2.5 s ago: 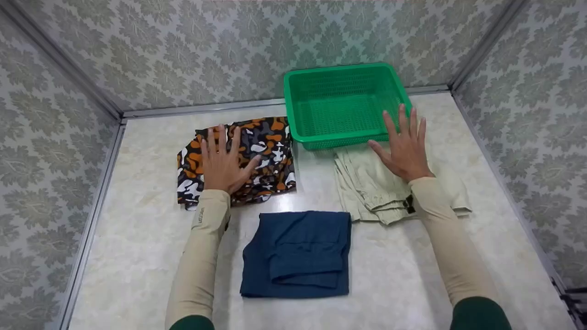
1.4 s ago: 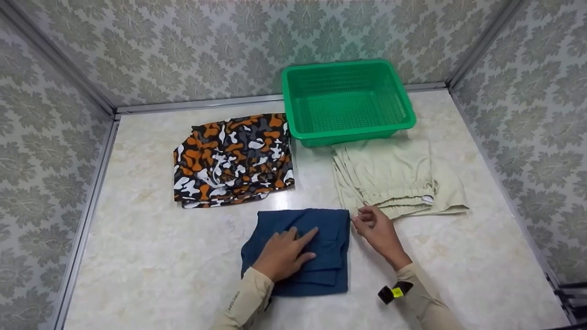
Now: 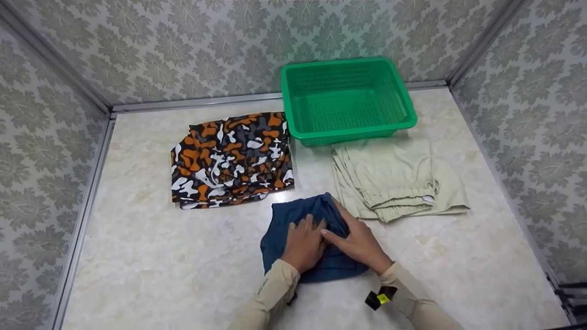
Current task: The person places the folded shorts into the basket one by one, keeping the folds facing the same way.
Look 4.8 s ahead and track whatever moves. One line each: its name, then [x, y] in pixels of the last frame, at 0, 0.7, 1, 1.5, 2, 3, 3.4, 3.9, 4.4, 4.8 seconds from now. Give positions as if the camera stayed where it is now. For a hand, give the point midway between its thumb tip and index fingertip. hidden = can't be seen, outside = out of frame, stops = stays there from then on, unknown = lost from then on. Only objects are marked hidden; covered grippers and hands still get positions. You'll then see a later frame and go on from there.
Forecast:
folded dark blue shorts: [314, 237] [324, 228] [326, 226] [334, 201] [343, 157] [341, 97] [338, 105] [332, 107] stops
left hand: [324, 226] [279, 215] [290, 214] [301, 186] [311, 134] [320, 93] [316, 113] [325, 124] [324, 120] [309, 163]
right hand: [324, 210] [344, 194] [341, 193] [360, 167] [367, 139] [360, 86] [352, 104] [334, 118] [341, 106] [363, 131]

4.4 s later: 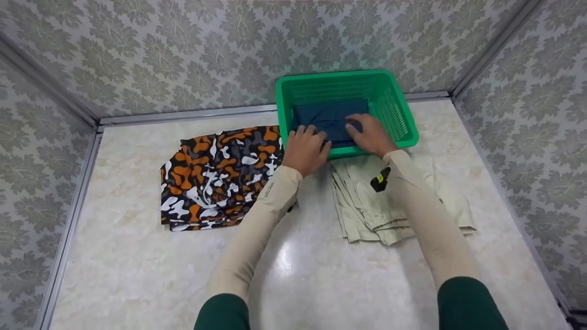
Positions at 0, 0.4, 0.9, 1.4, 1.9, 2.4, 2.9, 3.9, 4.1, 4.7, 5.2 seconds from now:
folded beige shorts: [391, 197] [391, 197] [393, 209] [381, 219] [375, 220] [355, 227] [333, 230] [326, 229] [328, 226] [343, 147] [342, 124]
left hand: [322, 138] [307, 184] [314, 220] [325, 211] [328, 204] [306, 203] [280, 209] [278, 218] [278, 212] [290, 138] [294, 109]
right hand: [341, 121] [363, 149] [351, 195] [341, 207] [338, 210] [342, 204] [373, 199] [347, 210] [351, 204] [370, 129] [374, 105]

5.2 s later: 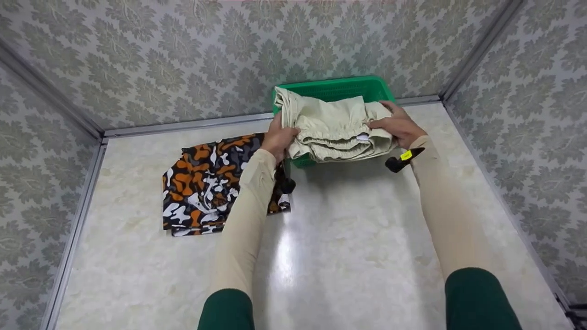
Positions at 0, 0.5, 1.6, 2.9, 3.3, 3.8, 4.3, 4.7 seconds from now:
folded orange camouflage shorts: [224, 185] [224, 185] [224, 185] [229, 194] [239, 218] [262, 231] [282, 228] [295, 224]
left hand: [290, 116] [296, 114] [322, 139] [266, 197] [279, 224] [302, 239] [320, 231] [334, 231]
right hand: [367, 110] [359, 111] [332, 134] [352, 185] [333, 206] [322, 214] [318, 218] [328, 218]

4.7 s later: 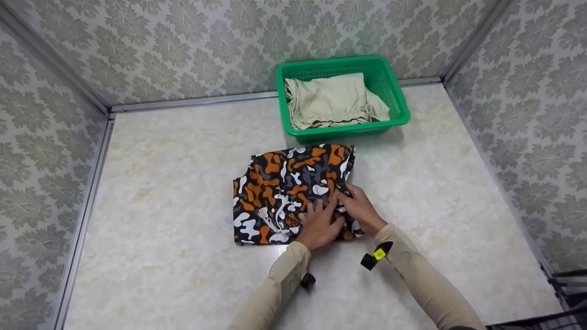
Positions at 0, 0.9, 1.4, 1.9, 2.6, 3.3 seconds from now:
folded orange camouflage shorts: [297, 195] [318, 196] [321, 196] [330, 188] [342, 99] [337, 96]
left hand: [334, 203] [266, 189] [277, 188] [284, 188] [296, 101] [292, 91]
right hand: [329, 190] [353, 178] [354, 179] [368, 175] [380, 84] [375, 77]

